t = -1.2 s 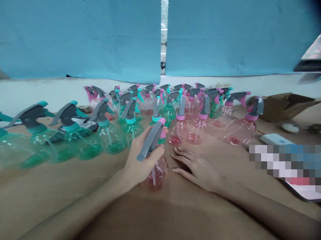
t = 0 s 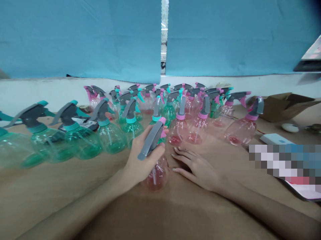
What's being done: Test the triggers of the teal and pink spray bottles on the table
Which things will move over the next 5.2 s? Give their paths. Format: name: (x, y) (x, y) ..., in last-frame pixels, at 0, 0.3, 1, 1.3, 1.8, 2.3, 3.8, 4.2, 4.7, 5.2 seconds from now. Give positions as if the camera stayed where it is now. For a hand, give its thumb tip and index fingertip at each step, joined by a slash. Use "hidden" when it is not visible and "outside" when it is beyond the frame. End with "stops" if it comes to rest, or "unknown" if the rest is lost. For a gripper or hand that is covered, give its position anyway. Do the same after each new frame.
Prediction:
pink spray bottle with grey head: (155, 163) (155, 163) (154, 163) (153, 164) (155, 164) (155, 165) (199, 166) (227, 148) (226, 126) (220, 121)
left hand: (163, 144)/(165, 131) (163, 143)/(166, 133) (162, 144)/(165, 139) (161, 146)/(164, 143) (162, 145)/(167, 135) (162, 145)/(167, 133) (220, 156)/(213, 134) (197, 176)/(194, 161) (207, 165)/(214, 155) (208, 158)/(215, 151)
right hand: (177, 171)/(172, 156) (176, 171)/(172, 156) (176, 171)/(172, 156) (176, 171)/(172, 155) (176, 171)/(173, 156) (176, 171)/(172, 156) (191, 191)/(189, 162) (221, 160)/(228, 143) (222, 133)/(230, 115) (219, 128)/(226, 109)

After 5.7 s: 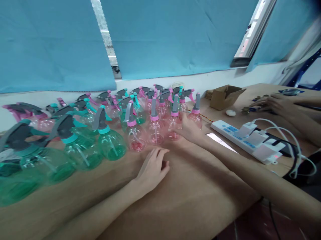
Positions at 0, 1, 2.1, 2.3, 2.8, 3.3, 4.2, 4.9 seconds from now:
pink spray bottle with grey head: (195, 115) (194, 118) (201, 117) (202, 125) (175, 147) (153, 154) (80, 194) (96, 187)
left hand: (165, 162)/(169, 153) (164, 160)/(167, 149) (164, 161)/(168, 151) (165, 160)/(167, 151) (166, 159)/(163, 144) (149, 166)/(145, 149) (84, 168)/(88, 153) (100, 165)/(107, 153)
right hand: (172, 128)/(177, 112) (193, 125)/(202, 113) (191, 125)/(202, 112) (191, 135)/(200, 118) (169, 162)/(175, 139) (148, 174)/(155, 143) (89, 227)/(100, 172) (133, 180)/(129, 170)

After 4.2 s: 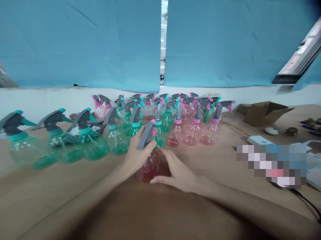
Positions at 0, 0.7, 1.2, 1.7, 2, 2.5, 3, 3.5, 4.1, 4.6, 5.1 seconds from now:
pink spray bottle with grey head: (148, 159) (161, 156) stops
left hand: (154, 141)/(156, 132) (164, 142)/(168, 134) (164, 141)/(169, 133) (166, 141)/(169, 130) (166, 141)/(169, 129) (166, 140)/(169, 130) (167, 140)/(169, 130) (167, 140)/(169, 136) (167, 142)/(170, 129) (167, 141)/(170, 129) (167, 141)/(169, 134)
right hand: (154, 183)/(157, 149) (174, 164)/(169, 156) stops

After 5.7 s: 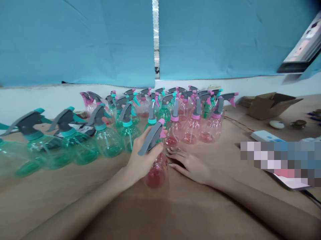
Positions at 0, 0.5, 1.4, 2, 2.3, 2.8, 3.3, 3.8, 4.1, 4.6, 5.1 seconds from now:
left hand: (160, 143)/(163, 133) (161, 142)/(164, 133) (159, 143)/(162, 138) (161, 142)/(164, 131) (161, 142)/(164, 132) (161, 142)/(164, 132) (161, 142)/(164, 134) (161, 142)/(164, 133) (161, 142)/(163, 136) (161, 142)/(164, 134) (161, 143)/(158, 144)

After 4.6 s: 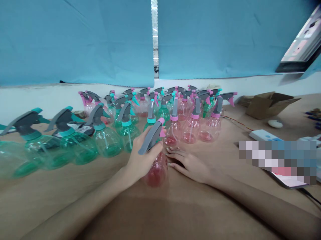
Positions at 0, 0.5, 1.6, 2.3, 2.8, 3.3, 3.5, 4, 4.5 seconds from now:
left hand: (160, 142)/(163, 133) (160, 142)/(157, 143) (160, 143)/(163, 138) (161, 143)/(162, 138) (161, 143)/(163, 138) (161, 143)/(161, 141) (161, 143)/(157, 145) (161, 143)/(160, 143) (161, 144)/(165, 135)

